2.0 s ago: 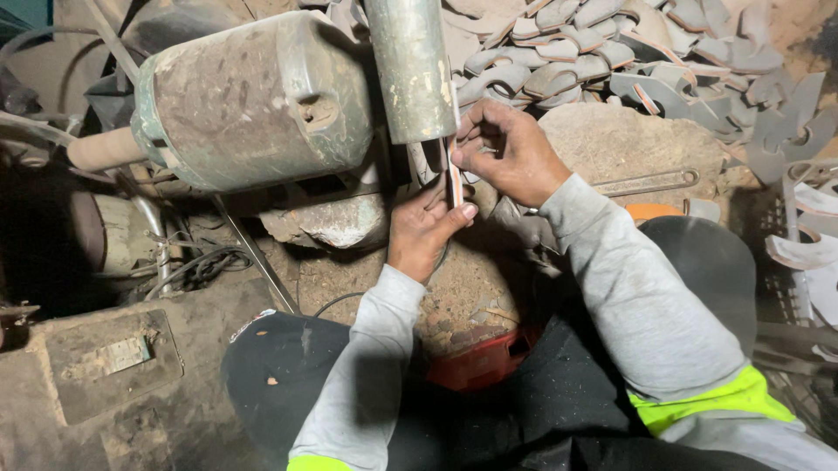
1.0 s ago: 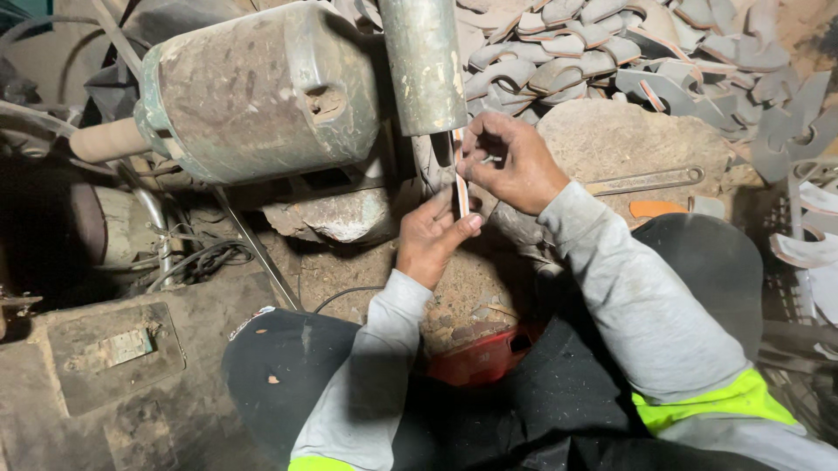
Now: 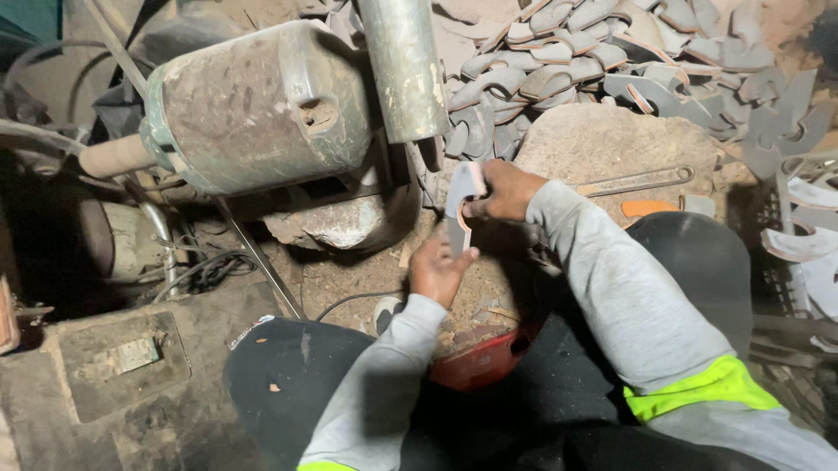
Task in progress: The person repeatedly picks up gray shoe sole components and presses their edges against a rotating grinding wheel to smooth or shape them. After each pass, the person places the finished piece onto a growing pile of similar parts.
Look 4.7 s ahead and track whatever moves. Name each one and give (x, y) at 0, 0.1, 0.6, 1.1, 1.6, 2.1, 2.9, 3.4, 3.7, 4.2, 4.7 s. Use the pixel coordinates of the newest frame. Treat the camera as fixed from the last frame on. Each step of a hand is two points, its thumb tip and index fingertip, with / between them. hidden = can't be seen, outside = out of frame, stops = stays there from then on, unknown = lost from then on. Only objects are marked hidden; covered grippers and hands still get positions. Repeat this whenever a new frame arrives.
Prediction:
gray curved sole piece with orange-striped edge: (457, 203) (450, 197) (461, 156) (457, 152) (453, 167) (462, 206) (457, 220) (407, 262) (224, 412) hidden hidden
gray curved sole piece with orange-striped edge: (647, 90) (647, 90) (647, 90) (647, 90) (647, 90) (647, 90) (647, 90) (647, 90) (647, 90) (647, 90) (633, 71)
left hand: (474, 249)/(451, 219) (463, 243)/(435, 213) (477, 217)/(453, 181) (468, 212)/(460, 177) (466, 215)/(467, 190) (483, 252)/(466, 217) (422, 251)/(409, 234) (372, 258)/(356, 244) (201, 348)/(179, 339) (226, 340)/(216, 332) (477, 272)/(478, 258)
right hand: (464, 214)/(463, 197) (470, 207)/(464, 194) (468, 164)/(473, 120) (457, 158)/(462, 131) (455, 160)/(458, 135) (465, 207)/(460, 179) (494, 226)/(481, 212) (510, 224)/(511, 201) (492, 159)/(504, 146) (530, 111)/(543, 103) (635, 72)/(644, 69)

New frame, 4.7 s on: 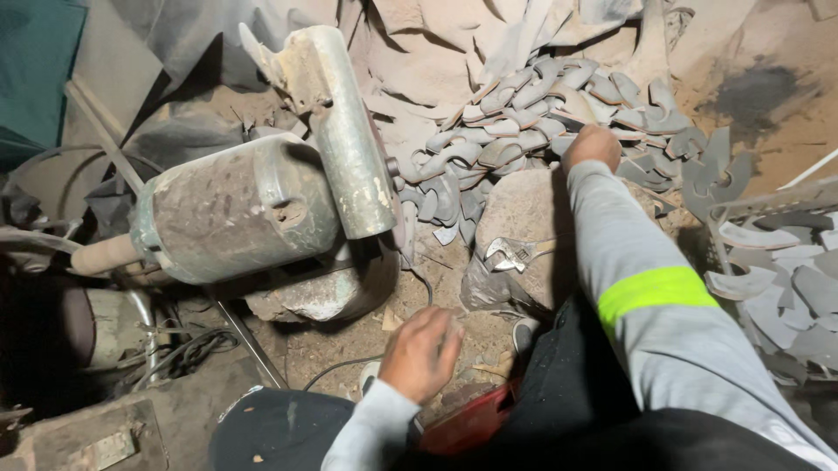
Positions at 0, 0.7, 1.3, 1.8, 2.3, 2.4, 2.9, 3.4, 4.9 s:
gray curved sole piece with orange-striped edge: (571, 141) (466, 297) (437, 241) (426, 224) (423, 218) (421, 222) (449, 238) (441, 247) (416, 211)
left hand: (453, 332)/(454, 318) (443, 321)/(426, 292) (477, 268)/(488, 265) (479, 260)/(488, 262) (471, 251)/(478, 255) (474, 252)/(479, 261) (477, 266)/(470, 249) (470, 285)/(478, 271) (454, 257)/(457, 257)
right hand: (577, 139)/(584, 136) (486, 251)/(479, 239) (434, 216)/(436, 209) (422, 203)/(428, 196) (417, 192)/(422, 181) (419, 200)/(424, 189) (444, 212)/(446, 209) (441, 220)/(454, 222) (420, 200)/(431, 196)

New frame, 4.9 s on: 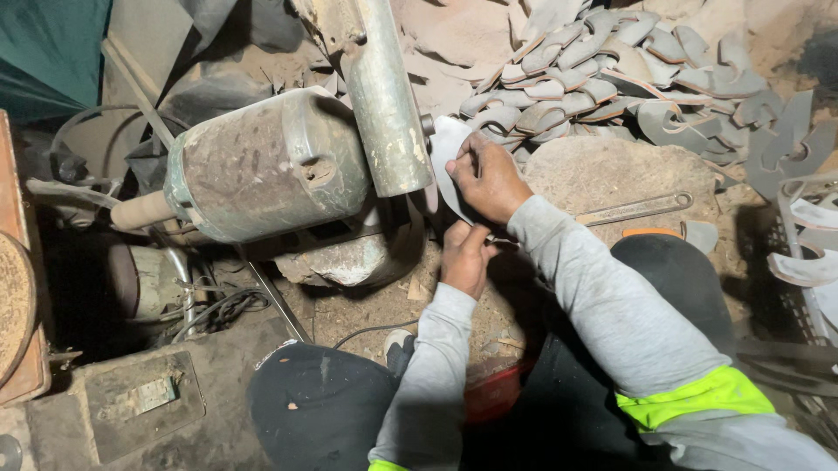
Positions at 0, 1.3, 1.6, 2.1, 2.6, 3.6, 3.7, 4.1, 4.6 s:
gray curved sole piece with orange-striped edge: (448, 177) (497, 198) (503, 251) (470, 200) (468, 198) (469, 196) (466, 197) (466, 195) (477, 204)
left hand: (484, 227)/(489, 228) (496, 234)/(494, 241) (471, 227)/(472, 238) (482, 241)/(495, 246) (472, 237)/(490, 245) (536, 226)/(530, 251) (535, 229)/(531, 250) (538, 228)/(530, 249) (524, 236)/(535, 241)
right hand: (452, 166)/(464, 162) (505, 181)/(511, 127) (493, 232)/(495, 219) (459, 168)/(461, 168) (453, 163)/(470, 165) (459, 180)/(464, 173) (458, 180)/(463, 173) (456, 177)/(464, 169) (454, 171)/(461, 165)

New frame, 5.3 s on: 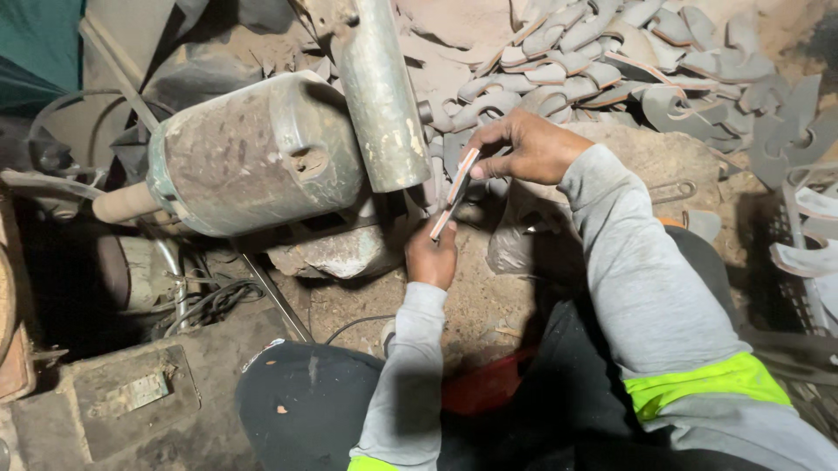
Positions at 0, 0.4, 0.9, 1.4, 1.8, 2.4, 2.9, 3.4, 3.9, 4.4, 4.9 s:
gray curved sole piece with orange-striped edge: (456, 194) (486, 185) (463, 202) (461, 191) (460, 191) (469, 223) (513, 238) (482, 203) (487, 222) (488, 189) (459, 190)
left hand: (453, 222)/(446, 209) (503, 240)/(463, 200) (509, 227)/(520, 227) (502, 215)/(518, 217) (500, 215)/(516, 215) (470, 271)/(466, 266) (445, 215)/(479, 231) (464, 236)/(485, 237) (463, 238)/(483, 239) (472, 235)/(481, 223) (492, 217)/(508, 222)
right hand: (474, 180)/(464, 167) (473, 151)/(489, 137) (451, 157)/(456, 145) (442, 140)/(453, 138) (440, 139)/(453, 139) (491, 194)/(495, 174) (481, 223)/(483, 219) (474, 152)/(482, 164) (486, 169)/(485, 142) (476, 163)/(481, 164) (447, 150)/(462, 151)

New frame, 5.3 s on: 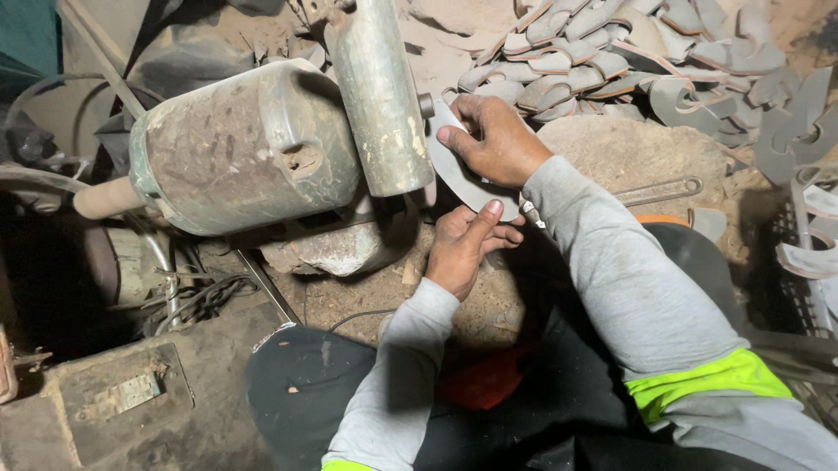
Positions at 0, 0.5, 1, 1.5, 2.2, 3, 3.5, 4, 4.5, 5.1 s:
gray curved sole piece with orange-striped edge: (460, 177) (475, 224) (478, 192) (474, 230) (450, 164) (441, 161) (441, 161) (441, 183) (455, 187) (443, 196)
left hand: (495, 203)/(512, 211) (481, 265)/(480, 255) (463, 242)/(462, 238) (466, 247)/(466, 235) (468, 211)/(456, 202) (459, 207)/(452, 187) (457, 207)/(450, 186) (466, 234)/(458, 202) (470, 244)/(445, 212) (472, 248)/(467, 221)
right hand: (441, 132)/(451, 131) (484, 213)/(477, 203) (508, 173)/(511, 163) (489, 230)/(489, 229) (464, 171)/(456, 139) (445, 172)/(445, 137) (444, 172)/(444, 137) (448, 201)/(445, 170) (467, 206)/(467, 182) (453, 213)/(448, 180)

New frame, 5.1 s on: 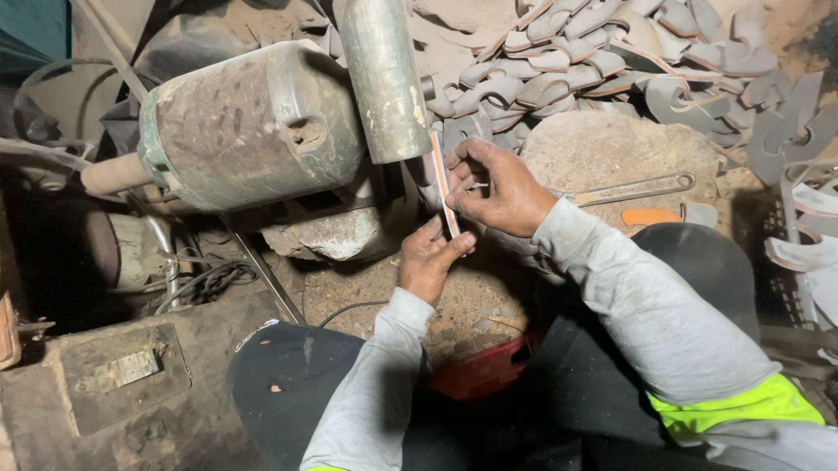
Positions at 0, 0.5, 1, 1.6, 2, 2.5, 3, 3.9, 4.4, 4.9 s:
gray curved sole piece with orange-striped edge: (443, 186) (440, 175) (453, 183) (458, 186) (466, 191) (454, 170) (443, 156) (452, 176) (452, 168) (450, 175)
left hand: (470, 238)/(465, 213) (465, 231)/(452, 187) (469, 236)/(445, 201) (467, 230)/(436, 201) (470, 229)/(491, 216) (469, 218)/(452, 181) (457, 209)/(461, 185) (468, 225)/(461, 188) (464, 216)/(465, 183) (465, 223)/(467, 192)
right hand: (451, 201)/(447, 170) (448, 191)/(448, 160) (465, 202)/(461, 172) (477, 199)/(460, 168) (489, 166)/(494, 139) (460, 176)/(462, 138) (447, 166)/(450, 145) (454, 182)/(456, 155) stops

